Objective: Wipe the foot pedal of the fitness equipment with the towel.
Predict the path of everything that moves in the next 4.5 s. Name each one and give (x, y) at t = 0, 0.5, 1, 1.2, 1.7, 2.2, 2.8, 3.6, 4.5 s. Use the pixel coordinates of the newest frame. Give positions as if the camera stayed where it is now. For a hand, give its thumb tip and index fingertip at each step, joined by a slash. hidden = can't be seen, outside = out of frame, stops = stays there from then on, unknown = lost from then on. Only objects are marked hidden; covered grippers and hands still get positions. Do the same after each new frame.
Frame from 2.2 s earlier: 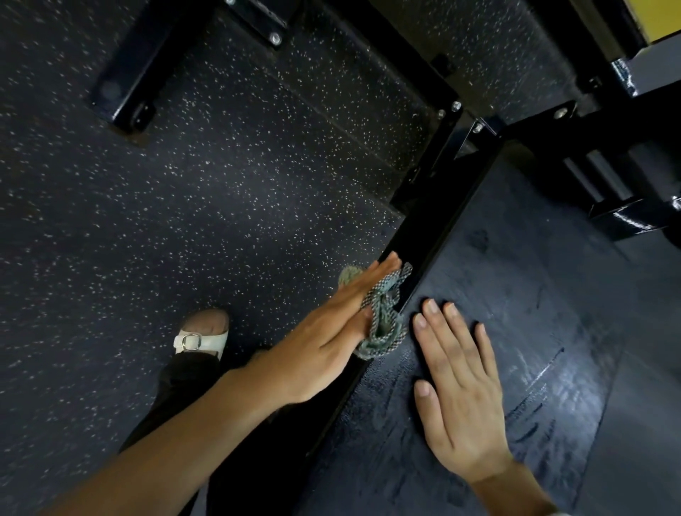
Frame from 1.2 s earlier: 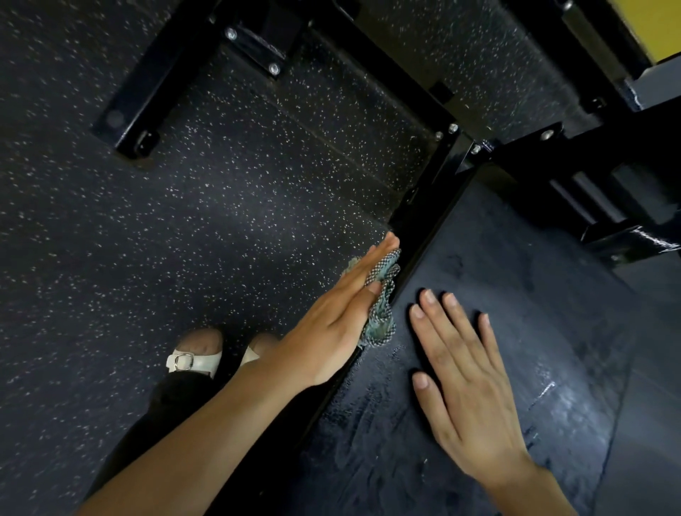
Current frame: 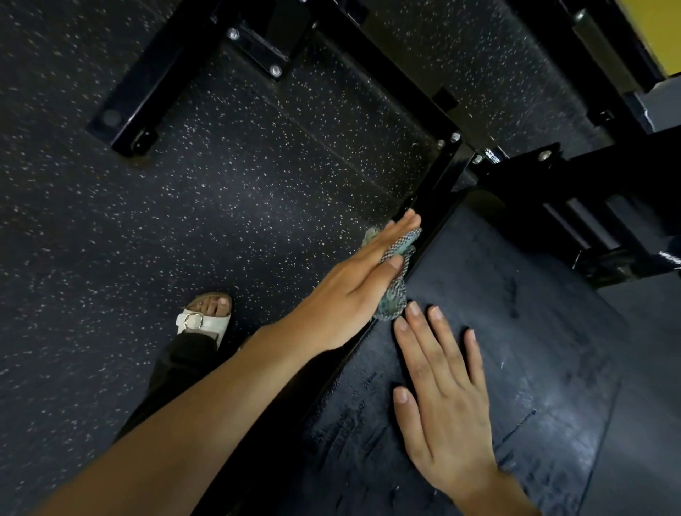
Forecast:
green knitted towel: (394, 272) (352, 323) (398, 293) (393, 295) (355, 319) (405, 268) (386, 278) (414, 232) (396, 242)
left hand: (397, 259)/(417, 220) (356, 321)/(380, 275) (403, 253)/(426, 214) (395, 262)/(417, 225) (376, 324)/(389, 265) (410, 243)/(428, 202) (390, 277)/(410, 238) (421, 232)/(436, 199) (409, 243)/(424, 209)

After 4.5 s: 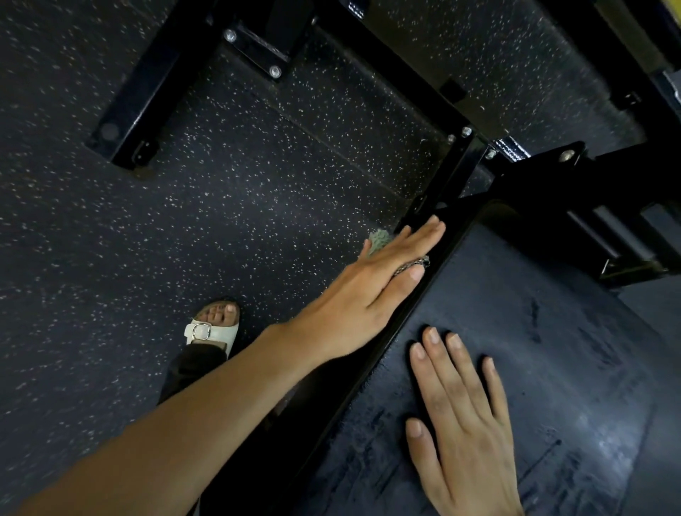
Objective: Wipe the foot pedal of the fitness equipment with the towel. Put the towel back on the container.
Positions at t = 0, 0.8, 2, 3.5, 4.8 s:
green knitted towel: (402, 262) (386, 267) (432, 223) (323, 372) outside
left hand: (416, 264)/(432, 224) (409, 283)/(425, 240) (453, 225)/(476, 191) (359, 385)/(378, 330) outside
right hand: (411, 401)/(414, 332) (464, 327)/(475, 264) (465, 325)/(468, 263) (459, 342)/(468, 274) outside

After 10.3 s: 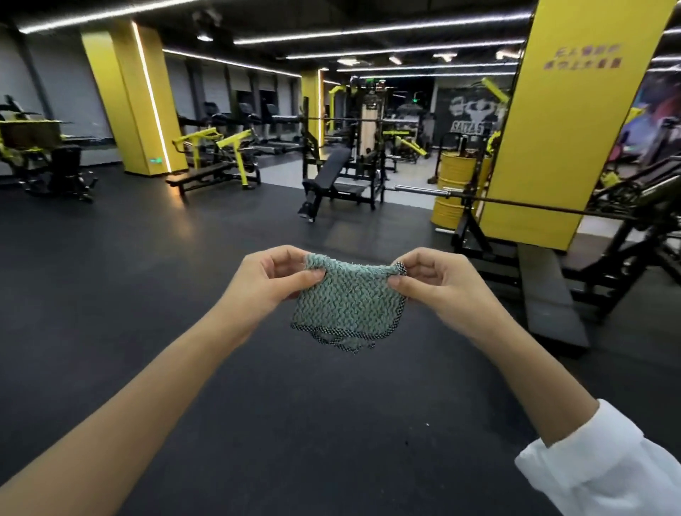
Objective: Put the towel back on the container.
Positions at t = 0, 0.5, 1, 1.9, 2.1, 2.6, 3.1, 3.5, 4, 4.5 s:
green knitted towel: (350, 301) (415, 214) (386, 184) (377, 162) (380, 160) (386, 161) (394, 181) (396, 213) (390, 249) (386, 271)
left hand: (323, 275)/(324, 266) (400, 201)/(401, 196) (377, 175)/(377, 171) (371, 158)/(370, 156) (374, 155)/(374, 153) (381, 158)/(381, 156) (389, 178)/(389, 179) (391, 213)/(391, 211) (385, 248)/(386, 247) (382, 269)/(381, 269)
right hand: (386, 280)/(389, 277) (438, 205)/(439, 202) (403, 176)/(402, 175) (386, 157)/(387, 155) (389, 156)/(390, 154) (394, 159)/(394, 158) (401, 181)/(401, 179) (403, 213)/(402, 210) (398, 250)/(396, 246) (394, 271)/(392, 268)

